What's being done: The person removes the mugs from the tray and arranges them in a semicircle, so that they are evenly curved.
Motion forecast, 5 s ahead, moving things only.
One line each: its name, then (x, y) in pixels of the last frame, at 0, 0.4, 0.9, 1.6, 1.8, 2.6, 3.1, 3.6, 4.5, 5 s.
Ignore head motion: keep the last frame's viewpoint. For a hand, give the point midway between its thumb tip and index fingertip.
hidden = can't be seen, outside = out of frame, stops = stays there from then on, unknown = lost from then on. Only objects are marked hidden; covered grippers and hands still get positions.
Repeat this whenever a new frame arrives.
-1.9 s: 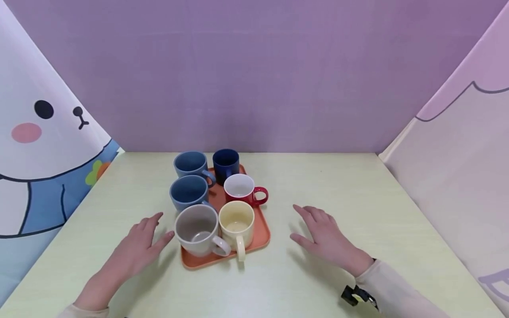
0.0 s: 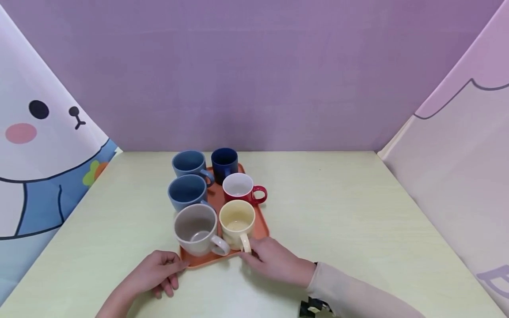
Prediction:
cream mug: (238, 223) (240, 223) (246, 224) (271, 213) (277, 209) (291, 198) (293, 188) (290, 183) (283, 180) (283, 179)
right hand: (240, 259) (250, 255) (260, 249) (287, 241) (293, 238) (302, 224) (302, 211) (297, 203) (286, 201) (286, 199)

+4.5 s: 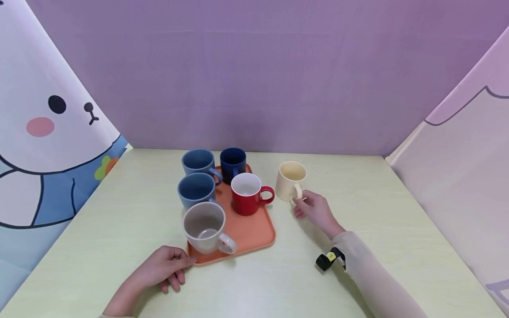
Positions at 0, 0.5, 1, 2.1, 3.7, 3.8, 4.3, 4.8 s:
right hand: (293, 202) (293, 201) (294, 201) (279, 193) (268, 208) (267, 210) (263, 217) (262, 218)

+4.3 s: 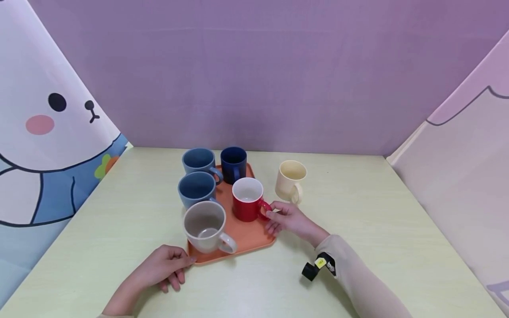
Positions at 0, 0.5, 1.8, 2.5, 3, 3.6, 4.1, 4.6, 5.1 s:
red mug with white interior: (248, 199) (248, 200) (282, 164) (308, 152) (320, 150) (327, 153) (322, 162) (317, 168) (314, 173)
right hand: (264, 217) (263, 218) (293, 188) (317, 176) (326, 173) (330, 174) (325, 179) (320, 184) (317, 188)

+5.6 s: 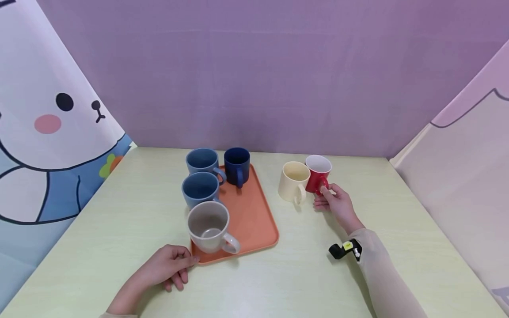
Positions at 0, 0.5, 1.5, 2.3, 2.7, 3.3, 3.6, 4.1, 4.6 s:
right hand: (320, 190) (320, 190) (322, 181) (277, 183) (264, 185) (245, 185) (239, 184) stops

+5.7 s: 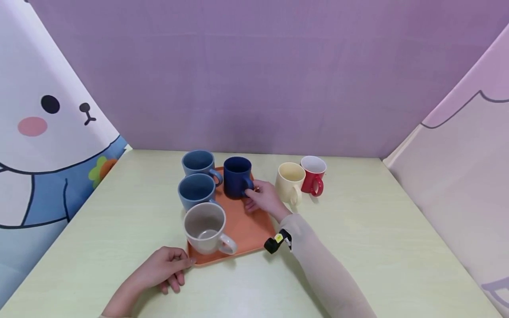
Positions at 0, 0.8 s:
dark navy mug: (237, 178) (252, 157)
right hand: (244, 192) (256, 177)

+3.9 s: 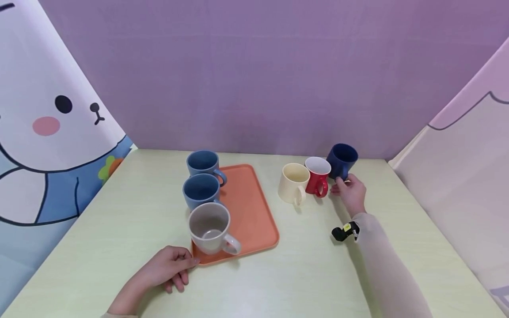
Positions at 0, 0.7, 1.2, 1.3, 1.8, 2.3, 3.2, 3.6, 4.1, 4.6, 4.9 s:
right hand: (337, 179) (332, 182) (334, 182) (334, 182) (334, 183) (339, 186) (318, 192) (296, 206) (270, 226) (245, 253) (236, 257)

